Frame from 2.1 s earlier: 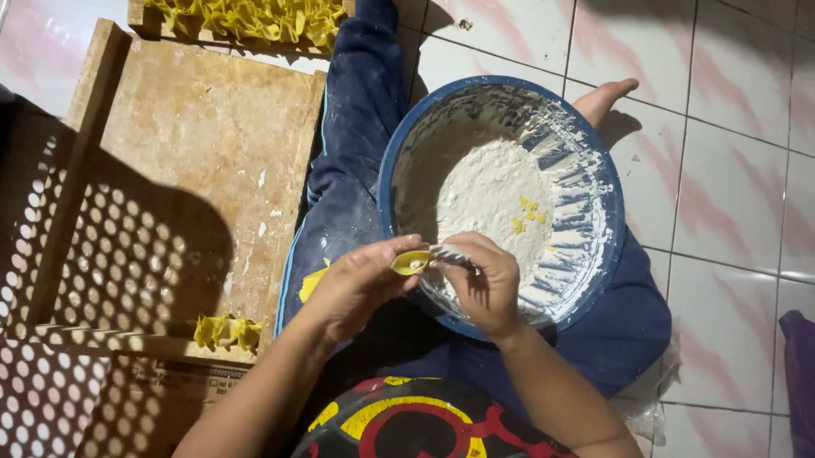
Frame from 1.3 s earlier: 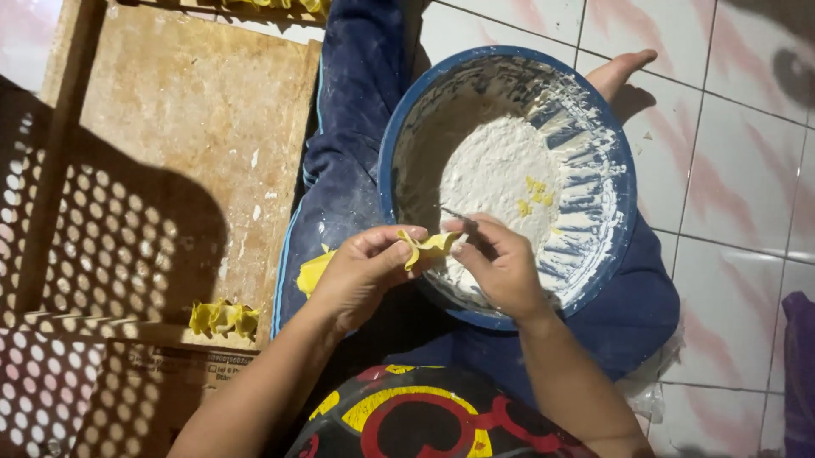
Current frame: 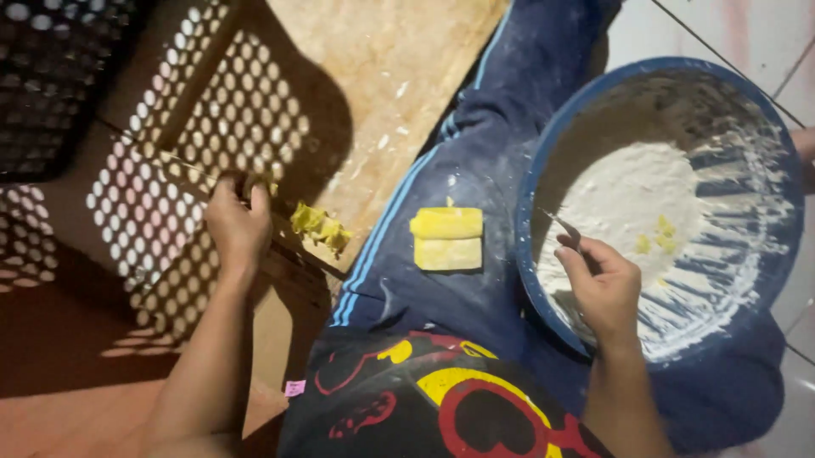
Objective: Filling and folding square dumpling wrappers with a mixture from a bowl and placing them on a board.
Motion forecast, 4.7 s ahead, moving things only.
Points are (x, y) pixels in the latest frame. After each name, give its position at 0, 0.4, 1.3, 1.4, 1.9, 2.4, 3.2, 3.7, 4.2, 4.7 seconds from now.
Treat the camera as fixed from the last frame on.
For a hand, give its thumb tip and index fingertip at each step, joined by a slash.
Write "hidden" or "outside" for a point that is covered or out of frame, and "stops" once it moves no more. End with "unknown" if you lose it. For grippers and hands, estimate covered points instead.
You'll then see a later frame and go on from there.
metal fork: (569, 232) (566, 243) (566, 269) (552, 271) (549, 263) (565, 242) (572, 265) (604, 254) (586, 281) (614, 242)
yellow dumpling wrapper: (259, 186) (287, 210) stops
yellow dumpling wrapper: hidden hidden (468, 220) (474, 222) (474, 215) (536, 201) (566, 228) (573, 249) (589, 256) (580, 253)
left hand: (265, 188)/(255, 186) (287, 212)/(276, 207) (452, 256)/(450, 262) (454, 254)/(453, 254) (411, 185)/(424, 195) (498, 169)/(507, 177) (516, 187)/(549, 195) (529, 201)/(554, 207) (547, 259)/(557, 235) (546, 249)/(555, 229)
right hand: (559, 251)/(562, 242) (559, 260)/(560, 249) (576, 282)/(565, 279) (562, 276)/(550, 273) (553, 270)/(543, 266) (571, 262)/(574, 246) (558, 250)/(565, 243) (578, 239)/(576, 239) (569, 257)/(557, 248) (584, 252)/(584, 244)

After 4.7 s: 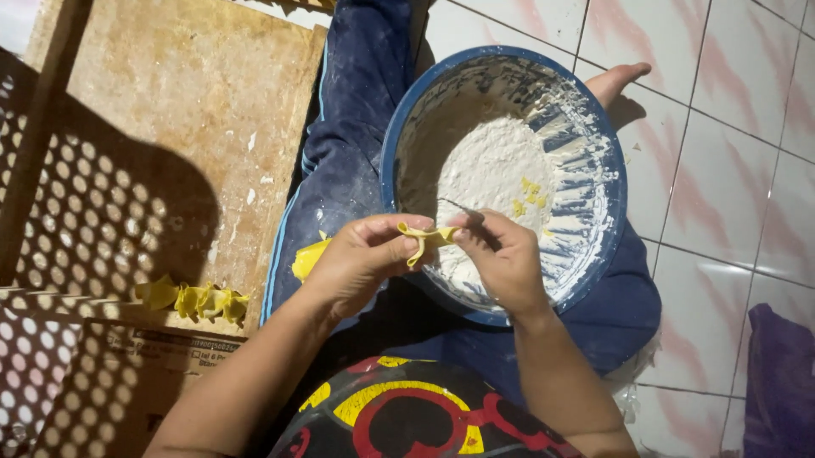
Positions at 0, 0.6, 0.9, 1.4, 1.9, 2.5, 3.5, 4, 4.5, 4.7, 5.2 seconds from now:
metal fork: (474, 218) (467, 233) (455, 235) (459, 222) (470, 229) (476, 259) (465, 256) (454, 239) (436, 236) (461, 229) (464, 222)
yellow dumpling wrapper: (427, 239) (447, 236) (436, 240) (133, 262) (136, 275) (140, 293) stops
yellow dumpling wrapper: hidden hidden hidden (336, 251) (336, 251) (335, 256) (333, 240) (376, 223) (395, 215) (388, 209) (400, 212)
left hand: (420, 243)/(425, 223) (430, 253)/(446, 223) (429, 253)/(437, 230) (151, 259)/(139, 256) (144, 301)/(135, 300) (361, 282)/(356, 282) (297, 223)/(311, 238) (362, 206)/(372, 211) (355, 200)/(378, 197) (354, 185)/(382, 177) (362, 182)/(396, 173)
right hand: (455, 234)/(453, 227) (445, 237)/(448, 229) (430, 239)/(428, 232) (457, 242)/(454, 231) (476, 246)/(475, 231) (490, 265)/(488, 268) (475, 262)/(467, 263) (466, 255)/(460, 244) (455, 254)/(451, 243) (473, 244)/(465, 239) (460, 257)/(469, 231)

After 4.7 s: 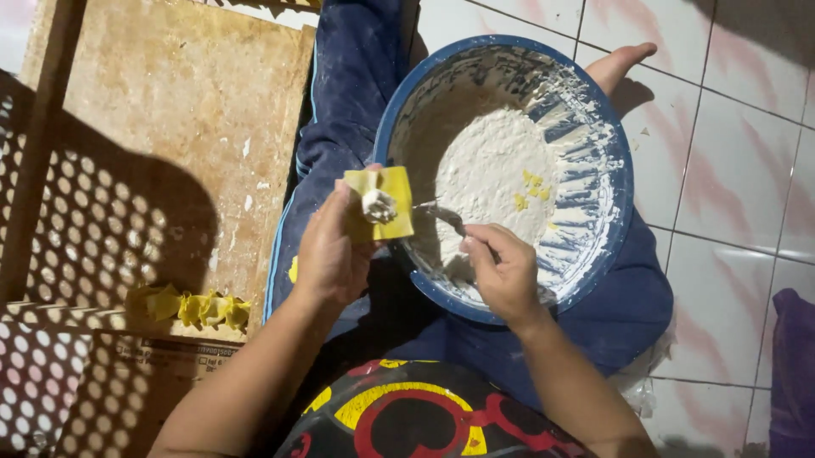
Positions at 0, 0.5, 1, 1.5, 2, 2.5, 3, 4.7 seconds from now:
metal fork: (453, 221) (456, 214) (430, 254) (460, 238) (455, 246) (430, 251) (463, 217) (443, 216)
yellow dumpling wrapper: (378, 204) (390, 207) (425, 230) (424, 237) (425, 240) (416, 232) (429, 234) (111, 285)
left hand: (341, 182)/(371, 172) (346, 178)/(383, 167) (407, 200)/(436, 215) (415, 236)/(434, 219) (418, 239)/(432, 223) (418, 239)/(422, 219) (424, 238)/(422, 215) (145, 307)/(154, 310)
right hand: (466, 236)/(458, 231) (454, 249)/(462, 222) (424, 251)/(422, 229) (445, 224)/(441, 222) (434, 234)/(433, 232) (430, 239)/(420, 235) (450, 229)/(443, 228) (443, 235)/(442, 229)

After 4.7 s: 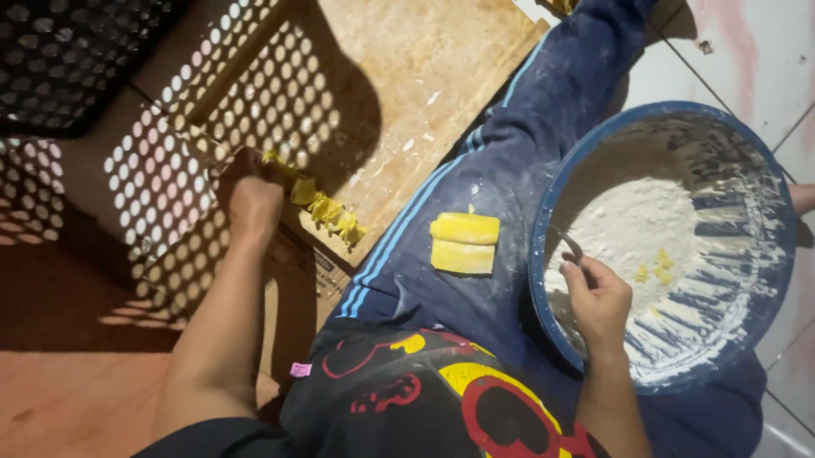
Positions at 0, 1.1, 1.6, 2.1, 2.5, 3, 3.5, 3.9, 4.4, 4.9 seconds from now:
metal fork: (574, 249) (570, 296) (569, 289) (572, 276) (564, 260) (593, 251) (568, 261) (559, 264) (570, 253) (597, 240)
yellow dumpling wrapper: (267, 160) (284, 162) stops
yellow dumpling wrapper: (465, 230) (484, 223) (464, 209) (487, 215) (502, 210) (559, 222) (540, 183) (528, 184) (526, 185) (538, 211)
left hand: (273, 192)/(274, 198) (478, 214)/(479, 217) (457, 190)/(456, 191) (483, 202)/(493, 205) (490, 197)/(501, 206) (536, 192)/(552, 201) (520, 145)/(544, 153) (504, 152)/(524, 162) (512, 147)/(533, 157) (526, 172)/(532, 193)
right hand: (566, 266)/(567, 261) (584, 303)/(574, 311) (580, 300)/(571, 303) (583, 291)/(572, 288) (573, 279)/(565, 271) (598, 267)/(606, 252) (580, 273)/(572, 276) (571, 274)/(556, 278) (580, 275)/(572, 264) (601, 260)/(606, 244)

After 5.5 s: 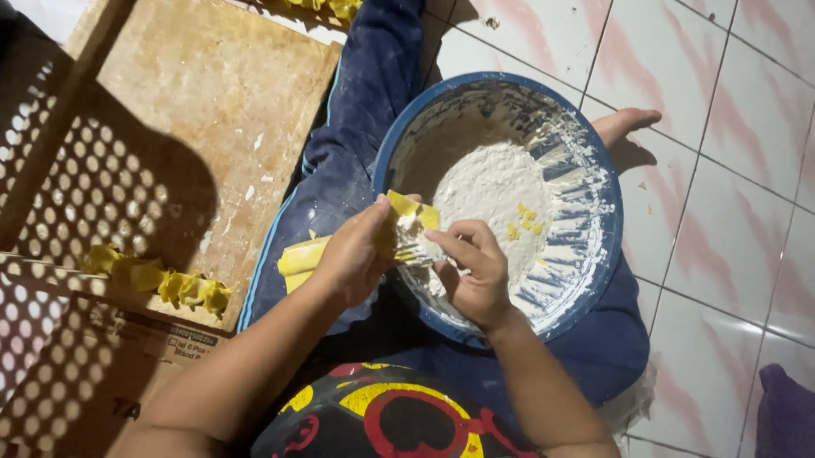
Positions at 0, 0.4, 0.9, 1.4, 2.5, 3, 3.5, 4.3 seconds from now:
metal fork: (430, 253) (445, 256) (489, 246) (487, 249) (479, 233) (475, 231) (468, 245) (478, 233)
yellow dumpling wrapper: (410, 216) (427, 234) (440, 241) (441, 250) (446, 251) (447, 254) (461, 244) (393, 234)
left hand: (380, 192)/(410, 200) (412, 217)/(432, 236) (424, 235)/(440, 228) (437, 251)/(442, 233) (442, 258)/(444, 243) (439, 262)/(445, 247) (439, 258)/(457, 235) (394, 246)/(396, 217)
right hand: (431, 254)/(430, 231) (437, 259)/(432, 244) (448, 242)/(450, 241) (457, 249)/(452, 240) (465, 240)/(455, 236) (454, 250)/(450, 239) (437, 257)/(447, 236) (455, 257)/(456, 241)

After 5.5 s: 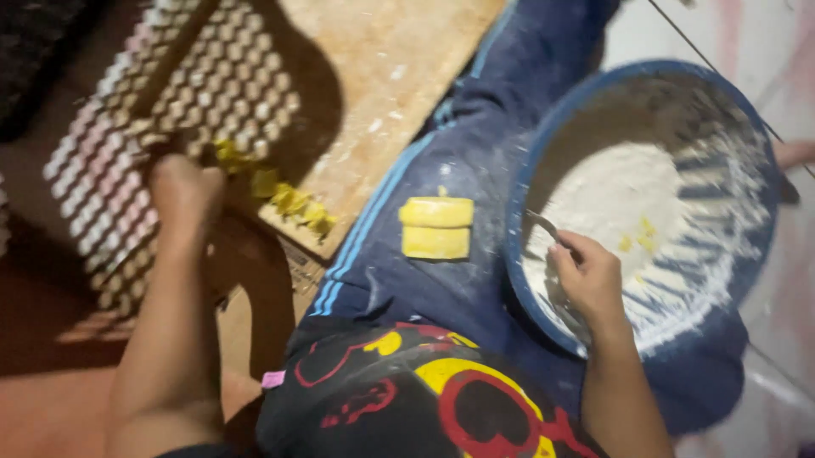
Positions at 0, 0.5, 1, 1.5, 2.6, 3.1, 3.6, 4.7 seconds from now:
metal fork: (555, 234) (565, 272) (558, 281) (558, 260) (561, 269) (548, 268) (561, 268) (571, 266)
yellow dumpling wrapper: (437, 212) (457, 212) (458, 219) (467, 194) (515, 181) (511, 182) (525, 185) (579, 241)
left hand: (214, 161)/(208, 177) (461, 256)/(457, 252) (449, 252)/(450, 253) (435, 167)/(440, 178) (479, 153)/(491, 161) (475, 154)/(486, 167) (495, 153)/(507, 163) (542, 216)/(549, 253)
right hand: (555, 252)/(558, 238) (578, 291)/(572, 290) (572, 293)/(564, 299) (571, 280)/(562, 270) (577, 277)/(566, 282) (556, 277)/(541, 278) (574, 292)/(567, 278) (572, 251)/(569, 244)

